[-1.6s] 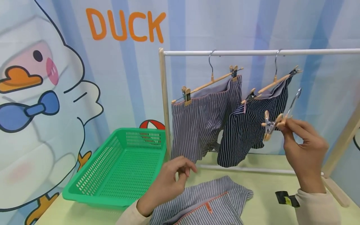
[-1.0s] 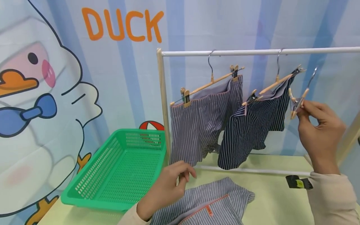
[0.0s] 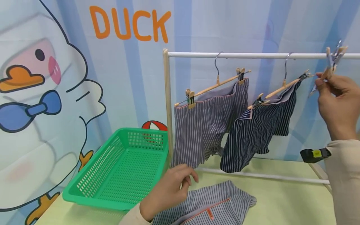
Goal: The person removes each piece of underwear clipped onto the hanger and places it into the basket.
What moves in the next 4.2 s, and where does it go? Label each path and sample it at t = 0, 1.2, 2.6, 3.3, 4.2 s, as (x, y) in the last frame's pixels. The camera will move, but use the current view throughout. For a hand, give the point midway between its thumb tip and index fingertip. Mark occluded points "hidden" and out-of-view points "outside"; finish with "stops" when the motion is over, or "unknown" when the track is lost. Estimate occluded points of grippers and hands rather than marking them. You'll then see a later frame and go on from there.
wooden clip hanger: (331, 67) (329, 79) (312, 88) stops
light gray striped underwear: (208, 207) (208, 207) (208, 207) (213, 203) (215, 201)
left hand: (189, 176) (194, 168) (198, 178) (196, 200) (195, 199)
right hand: (309, 79) (306, 88) (301, 107) (280, 125) (272, 133)

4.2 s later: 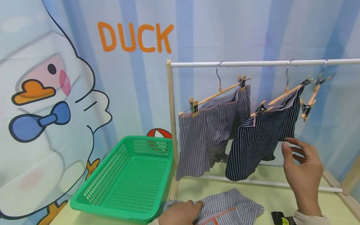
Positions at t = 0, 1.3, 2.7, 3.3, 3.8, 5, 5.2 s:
light gray striped underwear: (220, 209) (215, 212) (214, 198) (204, 187) (190, 181) (160, 162) (156, 160)
left hand: (200, 207) (204, 203) (202, 180) (195, 173) (183, 168) (153, 153) (148, 149)

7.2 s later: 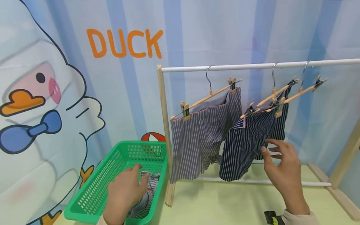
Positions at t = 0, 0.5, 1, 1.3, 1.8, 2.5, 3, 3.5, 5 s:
wooden clip hanger: (273, 95) (273, 95) (273, 95) (273, 95) (273, 96) (269, 95) (265, 95) (262, 92) (249, 123)
navy striped underwear: (252, 137) (252, 137) (252, 137) (252, 137) (252, 137) (231, 143) (227, 143) (225, 144) (219, 165)
left hand: (148, 166) (156, 166) (161, 167) (162, 168) (162, 168) (163, 168) (167, 169) (173, 167) (189, 168)
right hand: (257, 142) (252, 138) (248, 123) (247, 115) (242, 107) (241, 107) (239, 108) (235, 110) (224, 139)

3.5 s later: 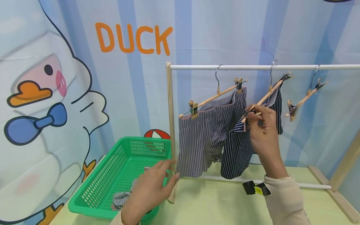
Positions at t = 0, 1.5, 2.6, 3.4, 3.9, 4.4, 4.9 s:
wooden clip hanger: (269, 94) (255, 124) (240, 130) (229, 134) (225, 136) (222, 138) (218, 142)
navy striped underwear: (240, 143) (231, 164) (215, 170) (225, 156) (232, 156) (222, 163) (211, 172)
left hand: (178, 165) (194, 166) (200, 166) (202, 158) (199, 157) (194, 155) (185, 152)
right hand: (242, 110) (230, 138) (212, 147) (201, 152) (198, 156) (194, 156) (225, 142)

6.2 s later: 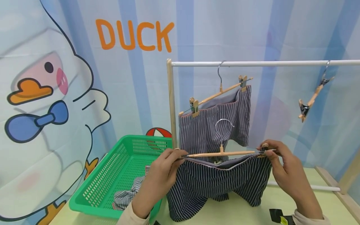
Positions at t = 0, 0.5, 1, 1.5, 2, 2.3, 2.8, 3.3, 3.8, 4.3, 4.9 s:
wooden clip hanger: (222, 154) (220, 155) (219, 155) (220, 157) (219, 159) (218, 160) (218, 160) (220, 157) (222, 156) (223, 155) (225, 156)
right hand: (257, 144) (255, 145) (254, 145) (254, 147) (253, 149) (253, 149) (250, 149) (253, 146) (255, 144) (257, 143) (260, 142)

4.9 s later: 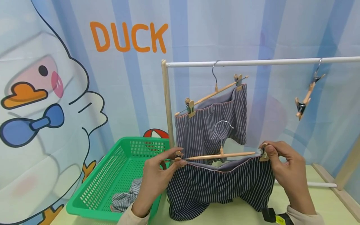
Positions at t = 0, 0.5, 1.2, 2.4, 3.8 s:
navy striped underwear: (219, 185) (207, 195) (196, 200) (195, 201) (194, 206)

